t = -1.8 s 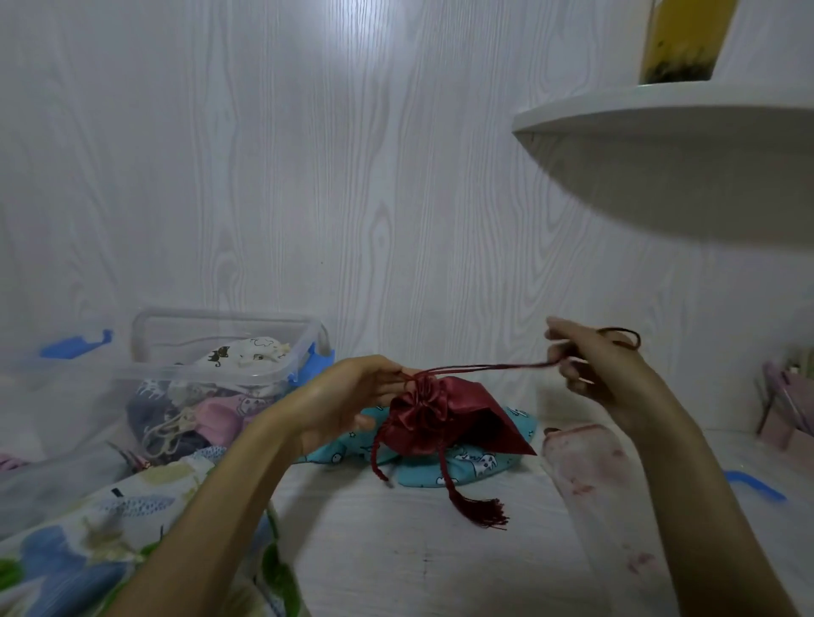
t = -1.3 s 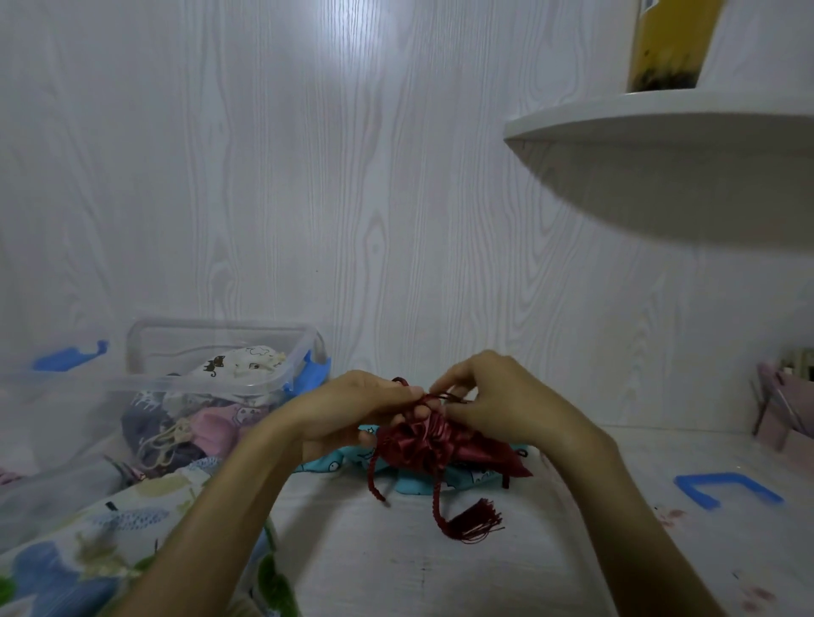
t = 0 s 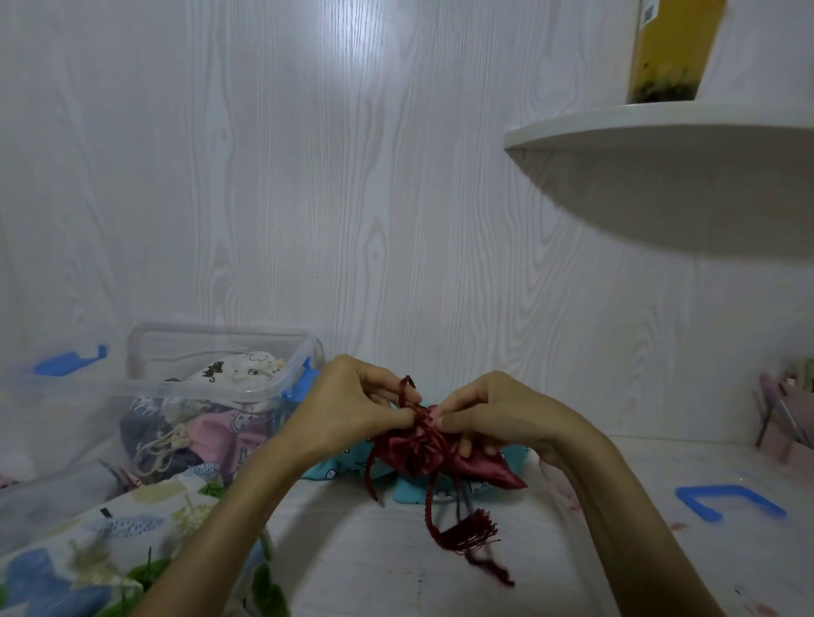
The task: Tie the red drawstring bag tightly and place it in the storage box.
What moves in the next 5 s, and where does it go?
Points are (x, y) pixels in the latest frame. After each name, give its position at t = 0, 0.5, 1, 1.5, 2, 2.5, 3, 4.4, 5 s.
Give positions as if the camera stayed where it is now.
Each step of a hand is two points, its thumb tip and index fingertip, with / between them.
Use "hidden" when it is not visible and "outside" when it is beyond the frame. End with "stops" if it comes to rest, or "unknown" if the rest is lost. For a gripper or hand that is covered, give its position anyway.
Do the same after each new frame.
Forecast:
red satin drawstring bag: (448, 455) (443, 453) (444, 443) (427, 435) (438, 455) (437, 442) (421, 486) (478, 478) (453, 442)
left hand: (415, 417)/(424, 401) (428, 391)/(421, 384) (421, 393)/(421, 385) (387, 390)/(391, 380) (404, 397)/(413, 390) (388, 378)/(395, 387) (384, 378)/(407, 394) (445, 431)/(464, 468) (423, 397)/(436, 412)
right hand: (432, 423)/(423, 428) (422, 405)/(414, 415) (451, 366)/(473, 386) (510, 350)/(523, 394) (410, 416)/(411, 415) (436, 396)/(447, 425) (382, 440)/(386, 442) (470, 368)/(475, 371) (446, 392)/(441, 390)

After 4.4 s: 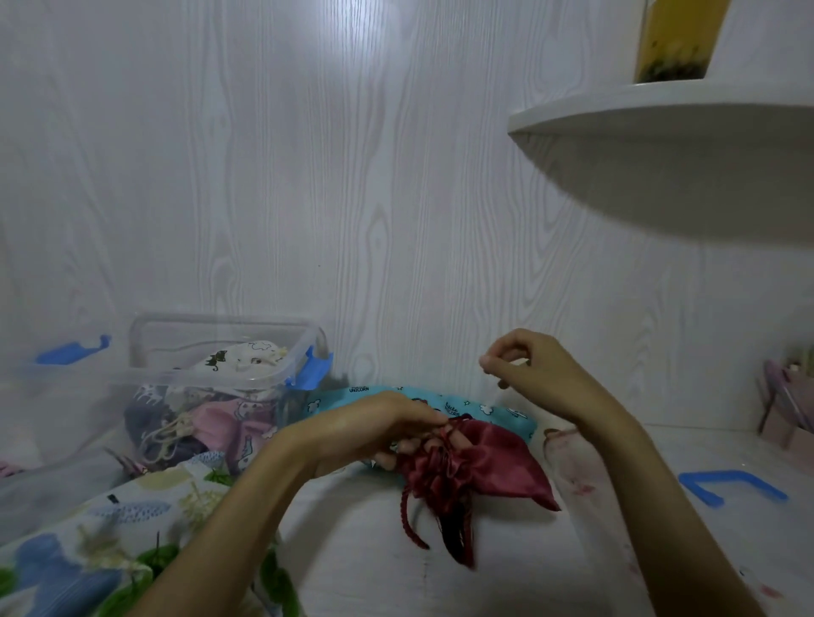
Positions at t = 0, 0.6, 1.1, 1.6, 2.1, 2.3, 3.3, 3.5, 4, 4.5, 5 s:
red satin drawstring bag: (483, 463) (458, 427) (454, 410) (451, 444) (449, 458) (437, 462) (413, 446) (446, 466) (444, 454) (430, 476) (296, 252)
left hand: (450, 417)/(469, 453) (428, 383)/(440, 398) (432, 387)/(436, 379) (430, 400)/(431, 384) (417, 369)/(416, 356) (422, 355)/(413, 358) (400, 348)/(406, 358) (417, 361)/(413, 368) (415, 351)/(407, 356) (423, 396)/(397, 352) (286, 201)/(280, 179)
right hand: (474, 354)/(479, 358) (451, 377)/(445, 376) (452, 333)/(436, 355) (431, 399)/(415, 397) (420, 379)/(413, 380) (421, 367)/(413, 372) (445, 341)/(451, 354) (448, 343)/(469, 397) (463, 325)/(493, 388) (436, 376)/(432, 388) (300, 243)/(326, 207)

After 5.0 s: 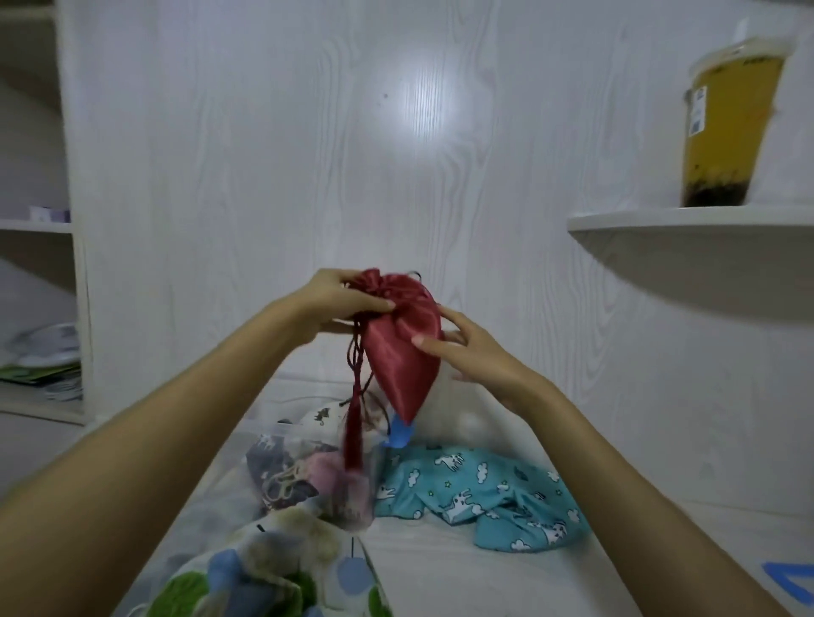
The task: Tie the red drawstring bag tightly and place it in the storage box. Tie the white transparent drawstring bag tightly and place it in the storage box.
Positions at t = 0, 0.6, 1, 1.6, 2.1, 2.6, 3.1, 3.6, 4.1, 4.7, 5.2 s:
red satin drawstring bag: (401, 338) (351, 395) (339, 408) (337, 397) stops
translucent white flamingo-print drawstring bag: (735, 601) (735, 601) (735, 601) (735, 601) outside (571, 554) (564, 481) (512, 476) (522, 513) (538, 522) (520, 515)
left hand: (400, 304)/(392, 285) (330, 418)/(315, 410) (322, 420)/(318, 436) (503, 457)/(503, 467) outside (496, 528)/(517, 523) (529, 417)/(528, 400) (489, 426)/(480, 426) (463, 481)/(457, 465) (497, 513)/(488, 528) (505, 532)/(484, 472)
right hand: (411, 338)/(424, 304) (368, 404)/(345, 399) (360, 414)/(349, 428) (607, 491)/(597, 478) (663, 534)/(654, 489) (590, 475)/(579, 434) (554, 403)/(556, 390) (512, 451)/(519, 442) (594, 447)/(567, 457) (541, 507)/(557, 499) (502, 496)/(504, 492)

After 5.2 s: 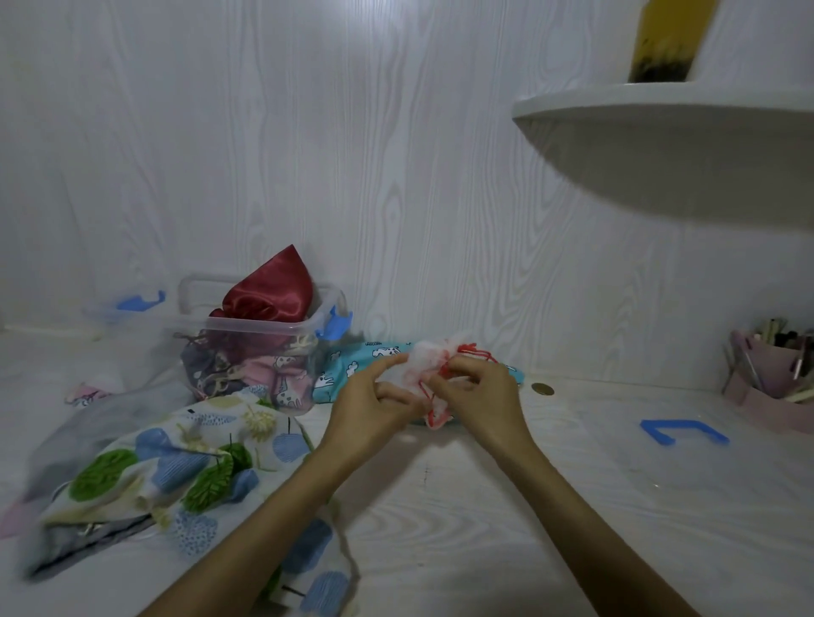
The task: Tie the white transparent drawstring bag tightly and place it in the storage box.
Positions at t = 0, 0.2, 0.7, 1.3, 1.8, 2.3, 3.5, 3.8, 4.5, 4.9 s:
translucent white flamingo-print drawstring bag: (430, 375) (426, 377) (423, 396) (444, 396) (428, 392) (427, 395) (433, 410) (433, 408) (436, 402) (435, 413)
left hand: (427, 401)/(412, 354) (404, 380)/(407, 368) (398, 347)/(412, 348) (410, 346)/(409, 360) (386, 329)/(392, 340) (366, 343)/(359, 352) (368, 364)/(337, 389) (352, 343)/(324, 384) (401, 334)/(400, 318) (412, 341)/(426, 370)
right hand: (426, 372)/(429, 370) (419, 373)/(413, 374) (435, 368)/(416, 371) (507, 345)/(499, 345) (521, 375)/(512, 387) (540, 355)/(532, 368) (543, 380)/(586, 415) (571, 373)/(602, 401) (464, 365)/(490, 359) (461, 375)/(473, 389)

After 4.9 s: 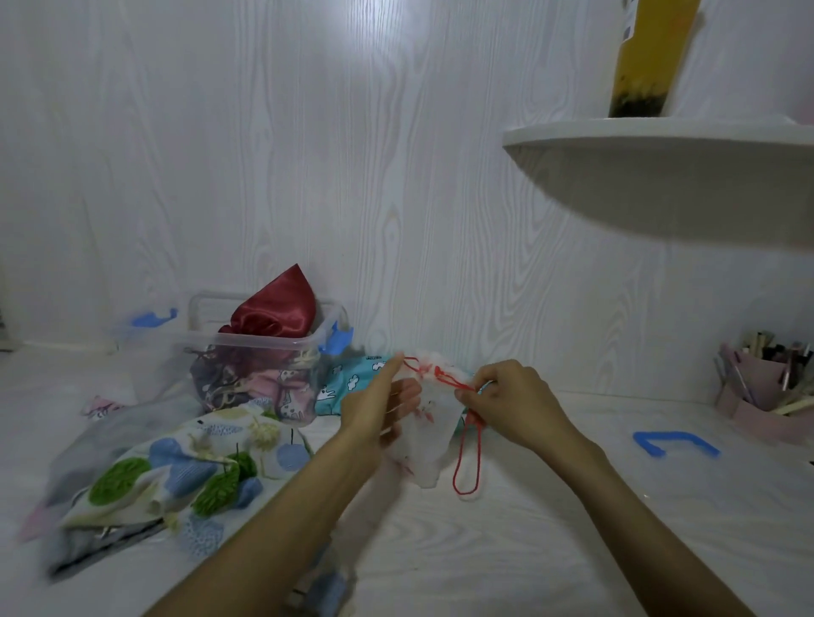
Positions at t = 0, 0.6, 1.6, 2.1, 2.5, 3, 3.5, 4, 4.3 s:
translucent white flamingo-print drawstring bag: (429, 424) (424, 412) (413, 377) (401, 419) (402, 429) (398, 414) (402, 408) (402, 400) (395, 383)
left hand: (408, 356)/(421, 383) (414, 315)/(423, 325) (425, 297)/(442, 302) (453, 383)/(457, 396) (458, 391)/(457, 413) (433, 356)/(434, 377) (426, 340)/(446, 362) (428, 334)/(438, 342) (407, 332)/(414, 324)
right hand: (454, 388)/(465, 402) (463, 373)/(471, 405) (433, 361)/(432, 383) (464, 338)/(481, 363) (422, 313)/(409, 326) (450, 377)/(451, 382) (442, 370)/(440, 374) (456, 301)/(455, 307) (443, 338)/(435, 355)

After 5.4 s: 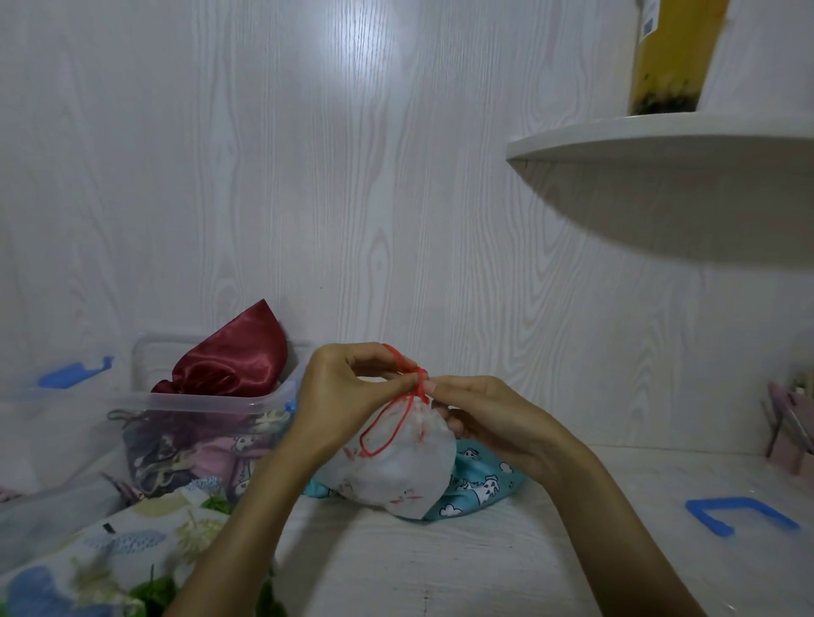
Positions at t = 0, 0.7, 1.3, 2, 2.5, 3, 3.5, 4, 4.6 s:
translucent white flamingo-print drawstring bag: (392, 461) (391, 461) (404, 456) (396, 446) (412, 491) (389, 523) (390, 536) (425, 428) (415, 510)
left hand: (419, 377)/(417, 364) (422, 386)/(420, 374) (405, 357)/(414, 354) (369, 351)/(393, 365) (376, 355)/(386, 370) (362, 357)/(346, 401) (407, 431)/(400, 449) (391, 316)/(422, 332) (453, 399)/(443, 427)
right hand: (417, 385)/(406, 400) (476, 388)/(466, 369) (449, 382)/(447, 378) (475, 338)/(475, 358) (420, 390)/(429, 404) (393, 431)/(392, 436) (403, 457)/(412, 436) (442, 334)/(449, 324) (476, 375)/(481, 415)

